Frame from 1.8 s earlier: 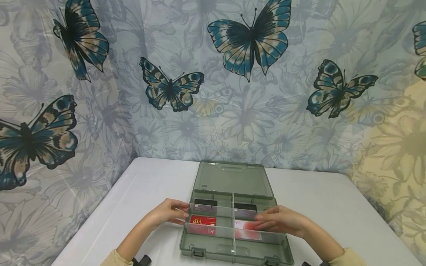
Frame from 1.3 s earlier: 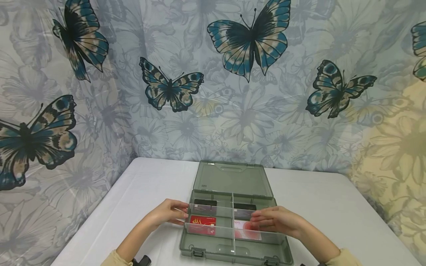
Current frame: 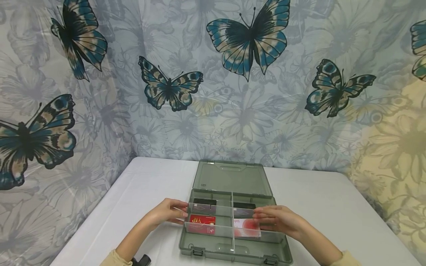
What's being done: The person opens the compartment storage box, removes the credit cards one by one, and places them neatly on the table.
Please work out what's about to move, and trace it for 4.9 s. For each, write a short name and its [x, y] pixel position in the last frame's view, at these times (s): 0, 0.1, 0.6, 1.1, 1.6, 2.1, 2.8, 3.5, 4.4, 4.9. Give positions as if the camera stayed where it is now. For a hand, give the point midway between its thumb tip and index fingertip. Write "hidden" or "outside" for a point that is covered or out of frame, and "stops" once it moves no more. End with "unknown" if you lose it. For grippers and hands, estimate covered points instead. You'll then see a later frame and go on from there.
white and pink card with red circle: [247, 228] [247, 227] [246, 225] [246, 225] [245, 223] [245, 223] [250, 216] [258, 204] [279, 187] [288, 187]
right hand: [263, 213] [263, 212] [265, 211] [265, 212] [261, 215] [259, 218] [265, 212] [275, 201] [297, 187] [306, 186]

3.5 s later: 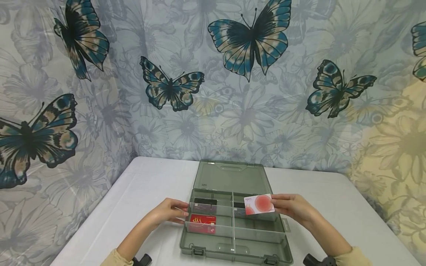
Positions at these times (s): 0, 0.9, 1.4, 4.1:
white and pink card with red circle: [259, 204] [279, 188] [289, 187] [292, 199]
right hand: [276, 202] [297, 188] [306, 186] [312, 194]

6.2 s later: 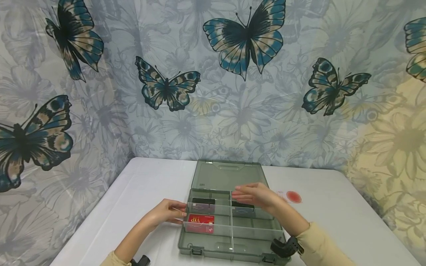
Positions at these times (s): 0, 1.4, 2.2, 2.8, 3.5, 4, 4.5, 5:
right hand: [243, 188] [214, 211] [211, 210] [213, 207] [212, 209] [212, 206] [213, 205] [215, 209]

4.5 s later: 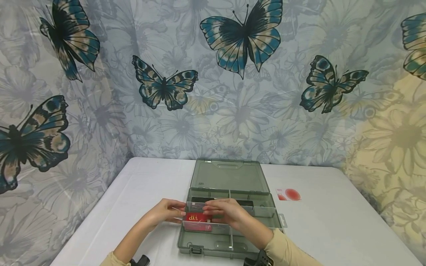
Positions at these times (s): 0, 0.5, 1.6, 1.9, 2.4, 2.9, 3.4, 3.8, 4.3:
red VIP card: [198, 222] [201, 223] [198, 222] [199, 222] [198, 218] [197, 216] [197, 215] [197, 215] [202, 211]
right hand: [211, 204] [214, 208] [217, 211] [217, 211] [216, 212] [212, 213] [208, 215] [209, 214] [214, 209]

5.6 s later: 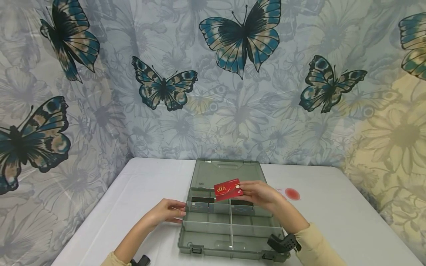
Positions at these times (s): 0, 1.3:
red VIP card: [228, 190] [269, 180]
right hand: [244, 185] [284, 177]

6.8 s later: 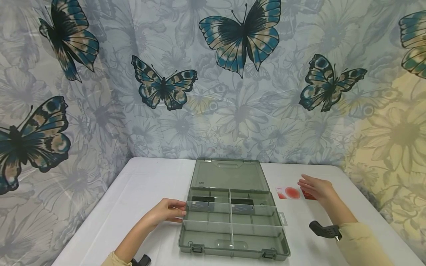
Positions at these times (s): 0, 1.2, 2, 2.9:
right hand: [305, 175] [273, 180] [265, 192] [262, 195]

